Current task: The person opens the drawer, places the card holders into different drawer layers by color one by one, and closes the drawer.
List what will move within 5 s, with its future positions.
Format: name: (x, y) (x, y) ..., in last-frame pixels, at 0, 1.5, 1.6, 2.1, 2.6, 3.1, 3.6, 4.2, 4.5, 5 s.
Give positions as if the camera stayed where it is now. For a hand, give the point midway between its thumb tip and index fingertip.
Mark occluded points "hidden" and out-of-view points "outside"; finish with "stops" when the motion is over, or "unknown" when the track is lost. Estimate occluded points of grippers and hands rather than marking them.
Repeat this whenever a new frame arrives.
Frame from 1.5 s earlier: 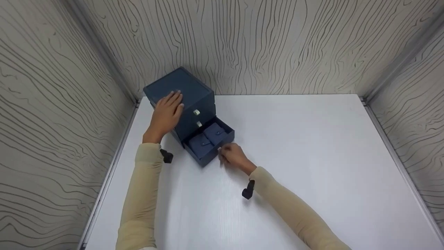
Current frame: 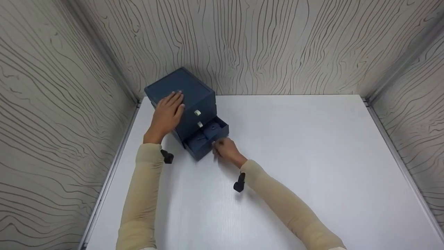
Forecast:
dark blue drawer with pull tab: (207, 140) (205, 137) (204, 137) (203, 135) stops
right hand: (219, 152) (213, 146) (213, 145) (211, 144) (210, 144) (208, 142) (208, 142) (210, 141) (212, 142) (216, 144)

